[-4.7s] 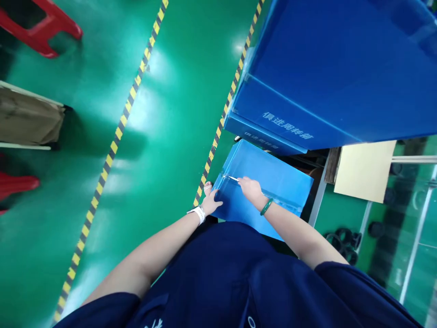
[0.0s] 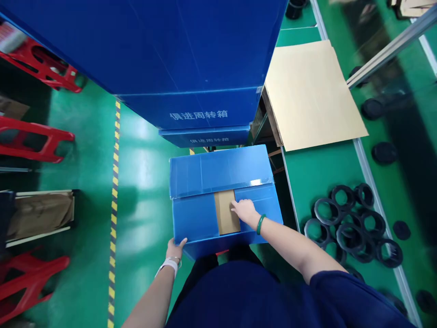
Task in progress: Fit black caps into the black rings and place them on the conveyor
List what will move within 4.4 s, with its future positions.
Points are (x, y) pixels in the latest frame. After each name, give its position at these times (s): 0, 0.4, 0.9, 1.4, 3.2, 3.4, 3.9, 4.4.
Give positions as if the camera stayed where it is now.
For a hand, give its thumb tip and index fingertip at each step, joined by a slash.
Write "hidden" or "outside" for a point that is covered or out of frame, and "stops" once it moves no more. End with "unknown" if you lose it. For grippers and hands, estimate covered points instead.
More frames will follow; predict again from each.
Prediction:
blue plastic box with flaps: (224, 199) (221, 203) (224, 196) (220, 195) (205, 205) (205, 205) (217, 199) (222, 203)
right hand: (233, 210)/(235, 206) (253, 209)/(247, 206) (296, 201)/(295, 189) (283, 193)/(284, 185) unknown

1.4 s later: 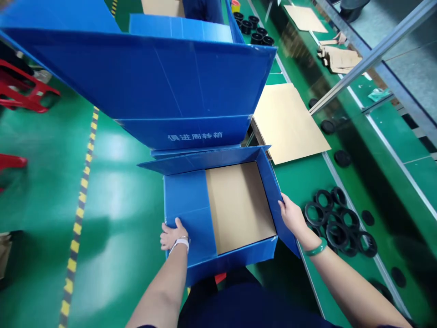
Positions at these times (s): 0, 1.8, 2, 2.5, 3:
blue plastic box with flaps: (222, 210) (202, 224) (205, 223) (217, 216) (224, 218)
left hand: (176, 218)/(162, 225) (158, 222)/(158, 229) (166, 220)/(164, 227) (177, 216)/(170, 223) (224, 233)/(223, 233)

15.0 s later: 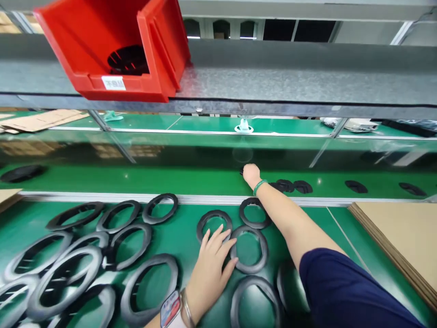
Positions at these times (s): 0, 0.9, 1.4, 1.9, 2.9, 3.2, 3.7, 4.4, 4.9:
black plastic ring: (214, 227) (214, 227) (213, 228) (211, 231) (211, 231) (210, 231) (210, 228) (236, 269) (232, 284)
black round cap: hidden hidden hidden hidden hidden (291, 184) (288, 187) (278, 230) (249, 273)
black round cap: hidden (304, 189) (350, 245) stops
black round cap: hidden (269, 189) (300, 191) hidden hidden (326, 232) stops
black round cap: hidden (255, 187) (255, 187) (253, 188) (300, 217) stops
black round cap: hidden hidden hidden hidden (275, 184) (311, 189) (318, 200) (329, 216) (329, 216)
left hand: (232, 257)/(237, 241) (233, 252)/(235, 239) (226, 247)/(230, 232) (223, 247)/(228, 230) (223, 246)/(225, 228) (223, 246)/(225, 228) (204, 236)/(208, 225) (214, 258)/(225, 250) (241, 312)/(241, 256)
right hand: (241, 171)/(245, 170) (292, 196)/(288, 194) (298, 193)/(296, 193) (260, 186)/(260, 184) (273, 183)/(272, 182) (305, 185)/(303, 185) (289, 186)/(288, 182) (280, 219)/(279, 217) (253, 267)/(249, 266)

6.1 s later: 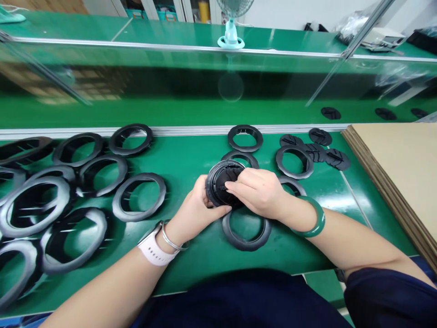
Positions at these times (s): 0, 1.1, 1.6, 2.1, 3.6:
black plastic ring: (226, 185) (227, 186) (228, 185) (229, 192) (264, 134)
black plastic ring: (240, 166) (240, 166) (240, 166) (240, 166) (211, 166)
black round cap: (228, 184) (228, 187) (228, 184) (228, 193) (266, 130)
left hand: (232, 207)/(220, 183) (231, 208)/(220, 186) (232, 209)/(216, 178) (227, 206)/(218, 181) (198, 170)/(202, 171)
right hand: (236, 186)/(230, 187) (235, 189)/(222, 181) (241, 169)/(237, 159) (234, 177)/(237, 169) (280, 129)/(274, 123)

